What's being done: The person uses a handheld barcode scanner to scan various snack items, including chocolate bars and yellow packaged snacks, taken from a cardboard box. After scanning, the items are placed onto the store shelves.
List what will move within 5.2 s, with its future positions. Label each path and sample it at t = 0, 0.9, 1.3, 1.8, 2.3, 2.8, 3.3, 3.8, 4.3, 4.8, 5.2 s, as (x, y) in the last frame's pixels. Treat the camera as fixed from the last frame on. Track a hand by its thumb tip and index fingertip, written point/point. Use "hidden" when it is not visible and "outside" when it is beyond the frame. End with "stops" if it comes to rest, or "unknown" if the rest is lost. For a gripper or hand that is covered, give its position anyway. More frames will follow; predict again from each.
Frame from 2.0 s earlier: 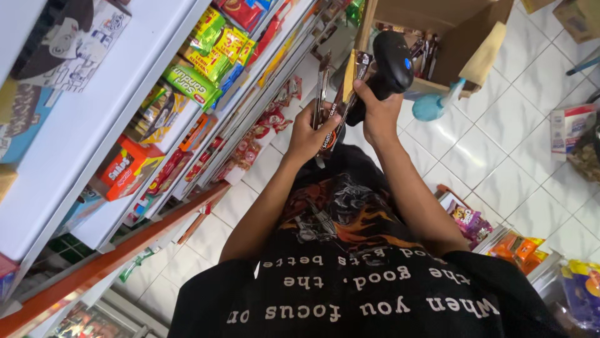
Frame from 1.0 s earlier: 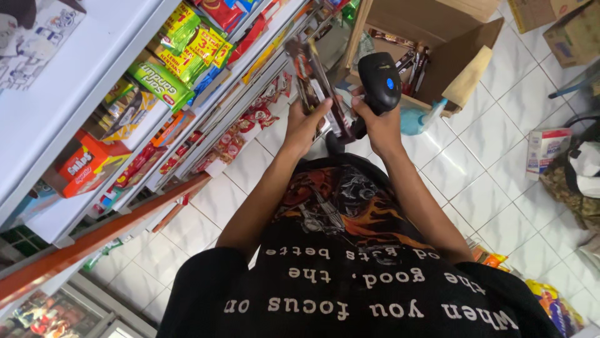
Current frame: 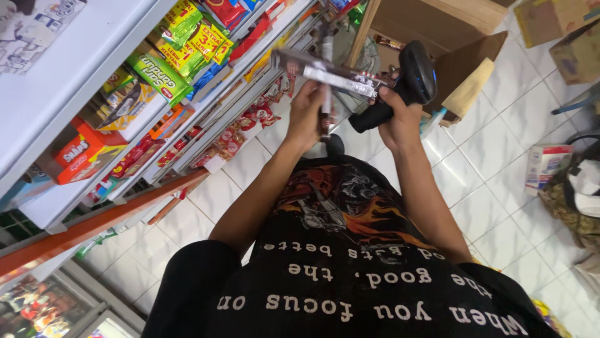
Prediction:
black handheld barcode scanner: (416, 75) (393, 97) (371, 113) (372, 107) (354, 122) (352, 111) (356, 67) (407, 109) (410, 125) (423, 92) (362, 20)
brown Selamat chocolate wafer bar: (325, 94) (316, 77) (316, 76) (313, 84) (296, 108) (303, 113) (325, 115) (297, 86) (265, 85) (246, 6) outside
brown Selamat chocolate wafer bar: (330, 75) (300, 101) (301, 104) (295, 112) (272, 134) (278, 138) (290, 133) (274, 121) (236, 119) (206, 57) (158, 22)
left hand: (327, 89)/(331, 85) (315, 95)/(326, 92) (317, 92)/(322, 87) (318, 101)/(320, 95) (299, 133)/(301, 125) (306, 142)/(305, 131) (316, 139)/(310, 122) (286, 121)/(293, 100) (271, 108)/(232, 71) (263, 47)/outside (173, 8)/outside
right hand: (382, 91)/(395, 73) (369, 116)/(373, 109) (362, 137)/(365, 128) (363, 133)/(362, 120) (353, 142)/(350, 124) (349, 134)/(351, 115) (338, 100)/(342, 83) (361, 118)/(360, 106) (342, 134)/(357, 110) (341, 64)/(387, 32) (282, 5)/outside

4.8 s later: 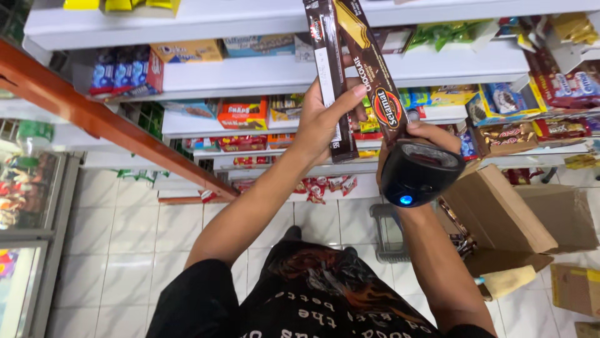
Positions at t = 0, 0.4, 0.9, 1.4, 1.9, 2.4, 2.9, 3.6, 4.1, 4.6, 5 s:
black handheld barcode scanner: (418, 173) (414, 112) (390, 80) (383, 20) (467, 70) (455, 65) outside (433, 188) (418, 246) (415, 246) (422, 229)
brown Selamat chocolate wafer bar: (370, 68) (365, 20) outside hidden hidden hidden hidden hidden hidden hidden hidden
brown Selamat chocolate wafer bar: (329, 75) (327, 45) (300, 33) (304, 26) (394, 27) outside hidden hidden hidden hidden hidden
left hand: (361, 90)/(353, 60) (342, 44)/(348, 19) (303, 29)/(327, 19) (297, 18)/(331, 12) (363, 42)/outside (347, 3)/outside (350, 2)/outside (422, 169)/(429, 163) (383, 215)/(391, 212) (380, 210)/(387, 206) (386, 207)/(391, 204)
right hand: (388, 128)/(420, 127) (384, 80)/(420, 72) (375, 49)/(402, 41) (365, 10)/outside (414, 36)/(457, 21) (438, 5)/(487, 17) outside (419, 175)/(426, 180) (408, 235)/(406, 238) (401, 240)/(400, 241) (410, 226)/(411, 229)

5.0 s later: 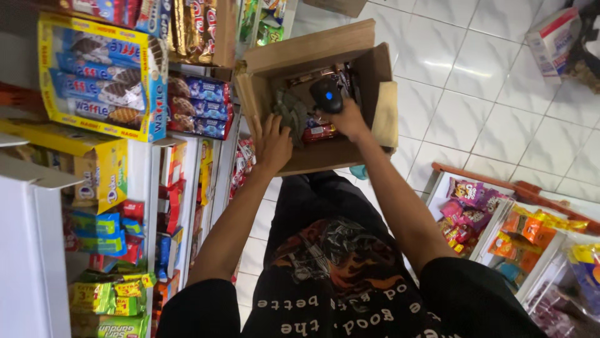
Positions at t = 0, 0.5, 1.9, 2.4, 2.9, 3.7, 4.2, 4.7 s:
black handheld barcode scanner: (326, 95) (385, 85) (329, 124) (333, 123) (349, 117) (332, 147) (317, 103) (306, 111)
bunch of dark chocolate bars: (345, 83) (345, 83) (351, 48) (364, 50) (365, 63) (272, 291) (272, 235) (266, 192)
left hand: (290, 138)/(287, 129) (323, 111)/(322, 103) (334, 91)/(326, 84) (351, 105)/(349, 90) (343, 121)/(339, 103) (310, 181)/(303, 172) (292, 163)/(284, 159) (289, 158)/(288, 156)
right hand: (319, 113)/(324, 108) (365, 93)/(367, 89) (335, 140)/(332, 123) (328, 136)/(330, 121) (339, 132)/(341, 125) (308, 164)/(314, 160) (315, 118)/(314, 117) (301, 125)/(301, 126)

